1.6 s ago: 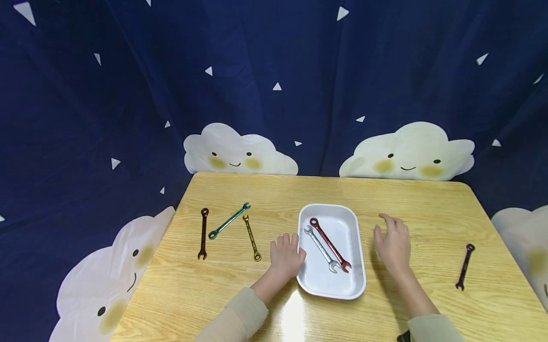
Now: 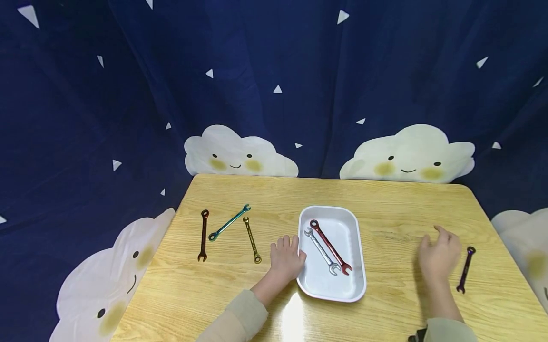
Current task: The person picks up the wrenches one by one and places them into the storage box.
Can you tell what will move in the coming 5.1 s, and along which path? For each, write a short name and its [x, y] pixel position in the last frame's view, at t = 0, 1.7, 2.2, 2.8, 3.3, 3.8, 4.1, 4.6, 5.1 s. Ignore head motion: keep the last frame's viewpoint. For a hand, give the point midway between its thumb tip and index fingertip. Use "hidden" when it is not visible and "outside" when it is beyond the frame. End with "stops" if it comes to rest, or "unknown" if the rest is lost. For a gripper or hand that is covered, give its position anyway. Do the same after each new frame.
right hand: [434, 231] [473, 251] [476, 255] stops

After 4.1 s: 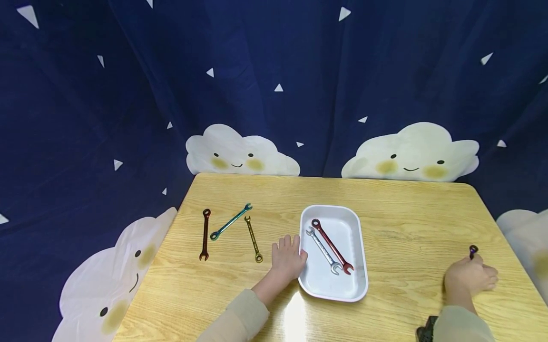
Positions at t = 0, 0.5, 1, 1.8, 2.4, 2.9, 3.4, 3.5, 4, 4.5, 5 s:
purple wrench: [468, 269] [469, 268] [470, 268] [469, 266] [469, 256] [462, 246] [448, 238] [446, 236] [433, 229] [413, 226] [394, 227]
right hand: [478, 257] [480, 258] [481, 257] [480, 254] [478, 243] [468, 234] [453, 226] [450, 224] [435, 219] [414, 217] [395, 217]

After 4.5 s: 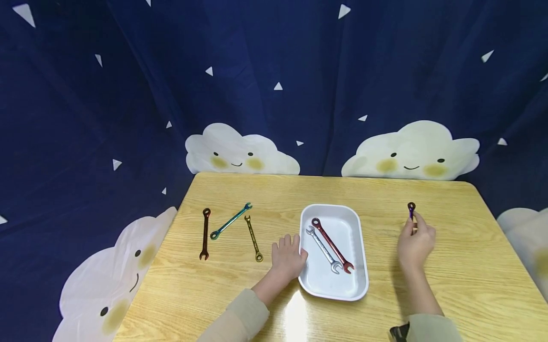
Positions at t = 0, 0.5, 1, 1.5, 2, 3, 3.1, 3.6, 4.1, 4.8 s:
purple wrench: [414, 225] [395, 226] [376, 223] [363, 220] [350, 222] [338, 231] [338, 232] [337, 236] [336, 241] [336, 242]
right hand: [415, 216] [395, 216] [377, 213] [361, 211] [348, 212] [335, 220] [334, 220] [333, 224] [333, 228] [333, 230]

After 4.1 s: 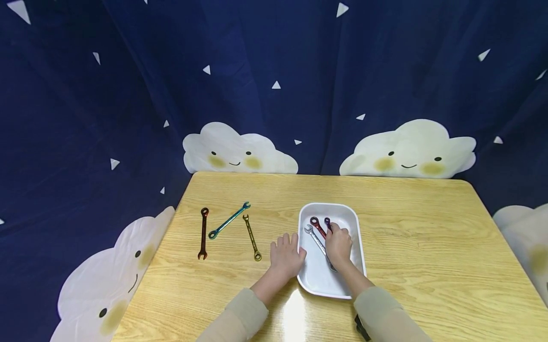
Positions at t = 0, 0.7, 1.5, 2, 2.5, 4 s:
right hand: [331, 226] [331, 228] [331, 229] [331, 226] [344, 229] [360, 240]

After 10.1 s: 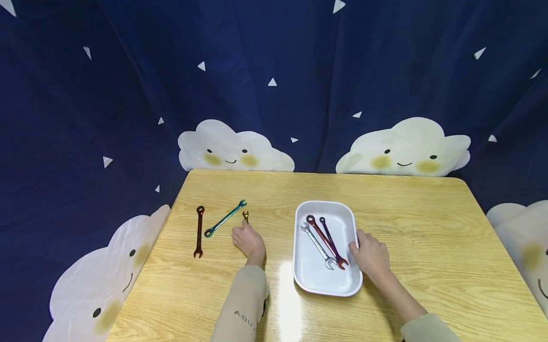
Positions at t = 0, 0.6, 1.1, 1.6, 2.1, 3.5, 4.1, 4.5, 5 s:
gold wrench: [250, 234] [251, 233] [253, 232] [255, 230] [258, 228] [278, 210] [294, 209] [304, 210] [314, 215]
left hand: [250, 223] [251, 222] [253, 220] [256, 219] [260, 216] [283, 200] [300, 200] [311, 202] [320, 208]

